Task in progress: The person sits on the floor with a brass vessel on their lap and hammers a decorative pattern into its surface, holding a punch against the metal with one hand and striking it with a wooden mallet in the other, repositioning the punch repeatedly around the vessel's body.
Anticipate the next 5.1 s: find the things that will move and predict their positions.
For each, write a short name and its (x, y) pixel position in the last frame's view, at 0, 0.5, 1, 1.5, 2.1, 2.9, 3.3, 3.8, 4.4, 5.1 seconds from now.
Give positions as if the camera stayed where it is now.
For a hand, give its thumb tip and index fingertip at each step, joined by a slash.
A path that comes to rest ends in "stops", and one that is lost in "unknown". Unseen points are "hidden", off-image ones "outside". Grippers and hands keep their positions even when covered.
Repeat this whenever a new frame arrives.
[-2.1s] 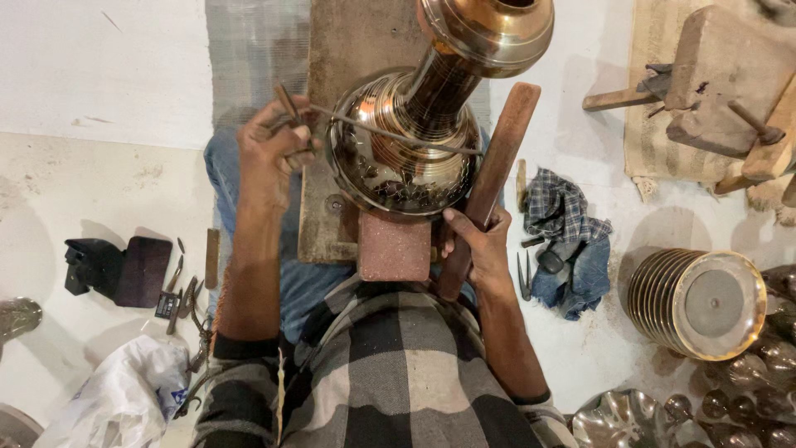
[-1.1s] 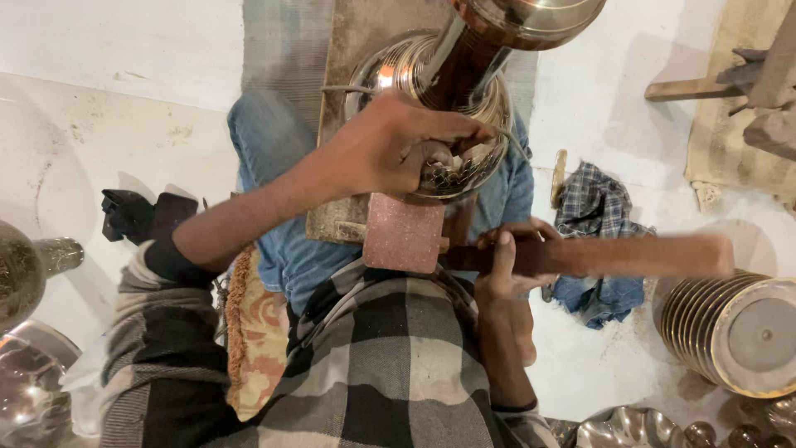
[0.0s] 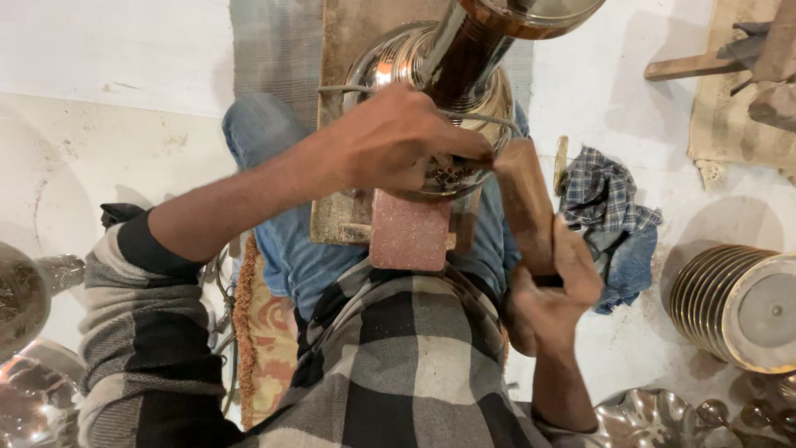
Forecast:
wooden mallet stick: (532, 230) (604, 158) (542, 168) (520, 199) (520, 225) (524, 263) (554, 249) (527, 177) (526, 181) (520, 207)
small metal punch: (473, 163) (441, 148) (409, 142) (472, 166) (468, 184) (470, 207) (461, 189) (415, 170) (422, 164) (448, 183)
left hand: (445, 154)/(486, 159) (404, 158)/(444, 131) (399, 145)/(412, 117) (427, 159)/(482, 145) (440, 181)/(478, 178) (451, 193)/(459, 191) (438, 182)/(470, 170) (403, 173)/(417, 163) (401, 152)/(425, 141) (437, 208)/(461, 157)
right hand: (527, 259)/(553, 214) (596, 230)/(623, 137) (601, 231)/(592, 144) (489, 241)/(523, 197) (510, 269)/(546, 225) (504, 260)/(525, 253) (531, 260)/(544, 243) (593, 222)/(561, 160) (553, 235)/(556, 162) (541, 256)/(552, 204)

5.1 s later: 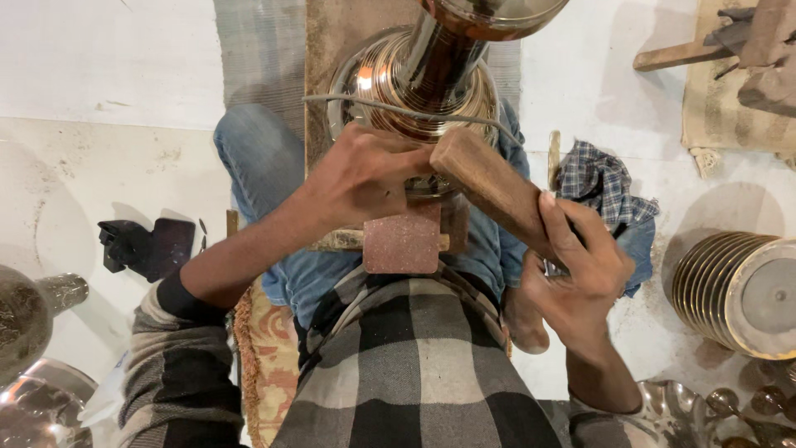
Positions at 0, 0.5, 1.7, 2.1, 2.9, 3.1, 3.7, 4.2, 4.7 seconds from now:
wooden mallet stick: (512, 205) (529, 248) (513, 207) (500, 179) (516, 222) (520, 234) (516, 239) (518, 213) (514, 224)
small metal punch: (440, 184) (459, 197) hidden (419, 167) (426, 195) (434, 196) (427, 187) hidden hidden
left hand: (431, 210)/(451, 158) (439, 193)/(463, 182) (395, 191)/(394, 173) (389, 171)/(415, 147) (435, 198)/(441, 170) (435, 199)/(442, 179) (421, 182)/(433, 169) (432, 199)/(416, 182) (445, 215)/(452, 184)
right hand: (537, 253)/(543, 201) (514, 273)/(530, 248) (547, 245)/(517, 192) (533, 237)/(529, 161) (547, 264)/(555, 211) (539, 279)/(556, 234) (518, 276)/(542, 229) (559, 237)/(525, 195) (536, 257)/(539, 222)

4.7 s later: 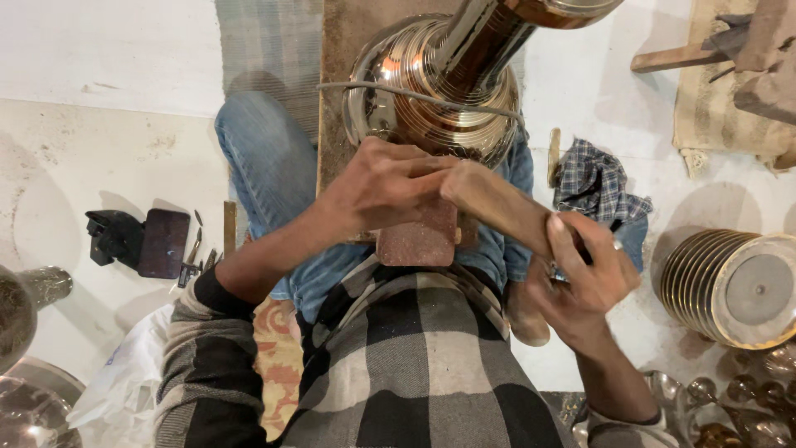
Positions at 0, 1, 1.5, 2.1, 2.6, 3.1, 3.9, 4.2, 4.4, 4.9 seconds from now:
wooden mallet stick: (522, 218) (520, 151) (563, 189) (551, 186) (544, 174) (605, 151) (535, 174) (556, 184) (584, 168) (553, 180)
small metal punch: hidden (423, 138) (496, 147) (483, 150) (470, 140) (468, 148) (457, 167) (453, 173) (460, 165) (401, 158)
left hand: (454, 208)/(463, 178) (423, 142)/(432, 121) (448, 135)/(514, 130) (432, 135)/(498, 138) (441, 149)/(483, 126) (439, 158)/(475, 128) (441, 171)/(452, 146) (446, 186)/(449, 155) (445, 197)/(447, 156) (408, 158)/(410, 144)
right hand: (542, 251)/(549, 216) (513, 191)/(536, 183) (506, 223)/(516, 220) (552, 231)/(564, 226) (560, 231)/(566, 204) (572, 204)/(589, 203) (588, 221)/(603, 184) (570, 203)/(587, 172) (573, 196)/(601, 170) (484, 204)/(494, 201)

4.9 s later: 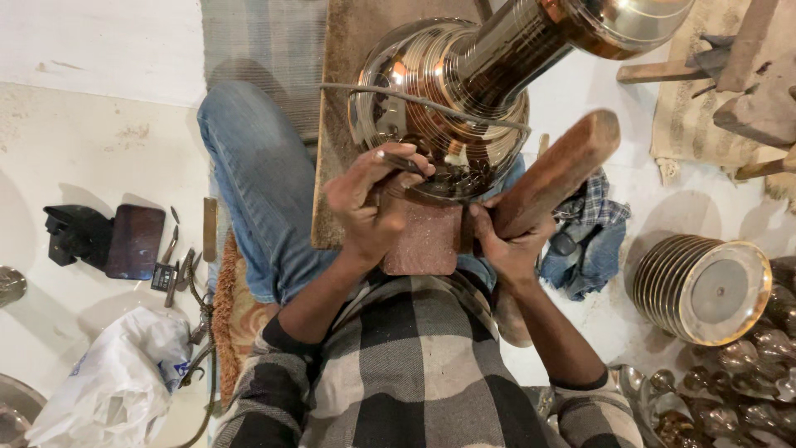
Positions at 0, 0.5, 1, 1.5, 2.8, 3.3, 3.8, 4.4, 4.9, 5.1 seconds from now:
wooden mallet stick: (545, 187) (449, 167) (521, 187) (526, 197) (514, 242) (532, 194) (457, 127) (568, 184) (520, 227) (522, 233)
small metal punch: (403, 163) (374, 207) (405, 201) (434, 196) (462, 203) (416, 158) (433, 168) (451, 179) (477, 192) (482, 199)
left hand: (410, 162)/(413, 149) (393, 185)/(396, 181) (398, 185)/(405, 170) (435, 212)/(437, 183) (449, 194)/(484, 197) (408, 154)/(427, 137) (398, 162)/(415, 146) (418, 182)/(446, 165) (454, 186)/(483, 184) (461, 200)/(495, 195)
right hand: (477, 207)/(487, 205) (526, 204)/(532, 166) (564, 215)/(578, 186) (538, 236)/(553, 211) (509, 252)/(521, 251) (475, 233)/(487, 227) (540, 177)/(561, 142) (548, 223)/(562, 197) (498, 252)/(509, 247) (472, 254)/(483, 254)

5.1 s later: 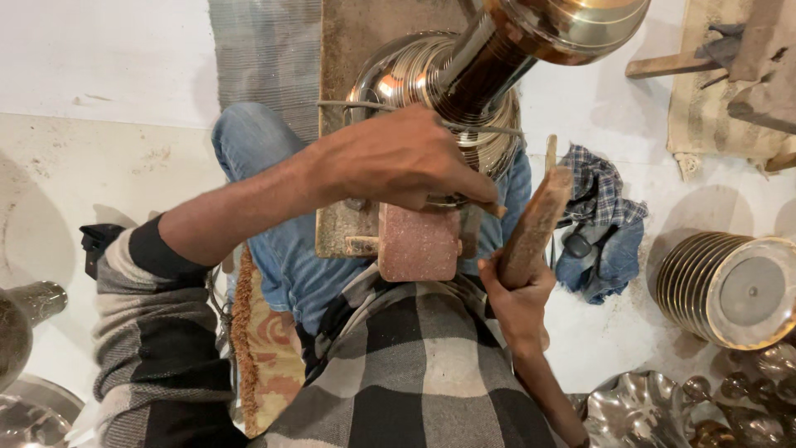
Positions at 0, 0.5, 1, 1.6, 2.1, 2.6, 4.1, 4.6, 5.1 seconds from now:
wooden mallet stick: (531, 236) (511, 260) (553, 229) (530, 184) (471, 99) (489, 159) (491, 246) (507, 253) (559, 228)
small metal punch: (483, 204) (476, 218) (463, 202) (401, 145) (420, 159) hidden (471, 204) (473, 213) (470, 194)
left hand: (462, 206)/(495, 200) (454, 196)/(481, 207) (451, 216)/(470, 180) (411, 158)/(422, 141) (396, 160)/(412, 140) (412, 177)/(430, 151) (443, 187)/(490, 205) (442, 212)/(475, 209) (426, 172)/(474, 178)
right hand: (482, 259)/(492, 259) (500, 256)/(526, 255) (541, 246)/(555, 245) (506, 228)/(520, 214) (527, 190)/(547, 155) (556, 199)/(574, 172) (476, 272)/(491, 259) (497, 259)/(511, 262) (519, 242)/(531, 242)

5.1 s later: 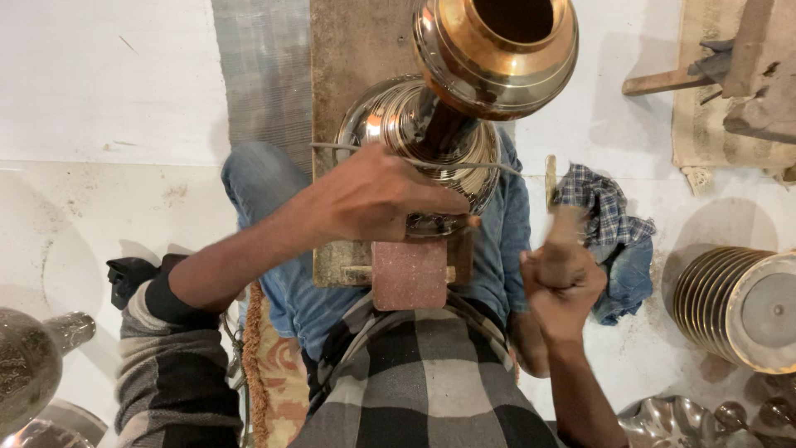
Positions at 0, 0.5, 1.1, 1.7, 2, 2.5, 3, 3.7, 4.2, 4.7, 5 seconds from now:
wooden mallet stick: (560, 249) (574, 232) (524, 210) (518, 187) (533, 227) (541, 228) (515, 248) (537, 249) (511, 178) (499, 172) (546, 182)
small metal punch: (463, 220) (442, 212) (393, 174) (378, 216) (396, 205) (427, 187) (444, 201) (412, 188) (388, 213) (393, 212) (395, 207)
left hand: (419, 200)/(466, 204) (404, 207)/(439, 193) (403, 187)/(403, 164) (388, 201)/(395, 174) (400, 212)/(414, 163) (396, 203)/(439, 162) (395, 199)/(455, 188) (394, 203)/(410, 165) (392, 206)/(396, 179) (397, 212)/(396, 177) (393, 202)/(399, 177)
right hand: (520, 264)/(532, 264) (559, 253)/(567, 233) (502, 258)/(519, 220) (589, 243)/(529, 170) (584, 270)/(549, 213) (568, 265)/(579, 204) (533, 293)/(556, 252) (516, 282)/(555, 235) (578, 232)/(489, 157) (546, 201)/(446, 152) (570, 215)/(482, 161)

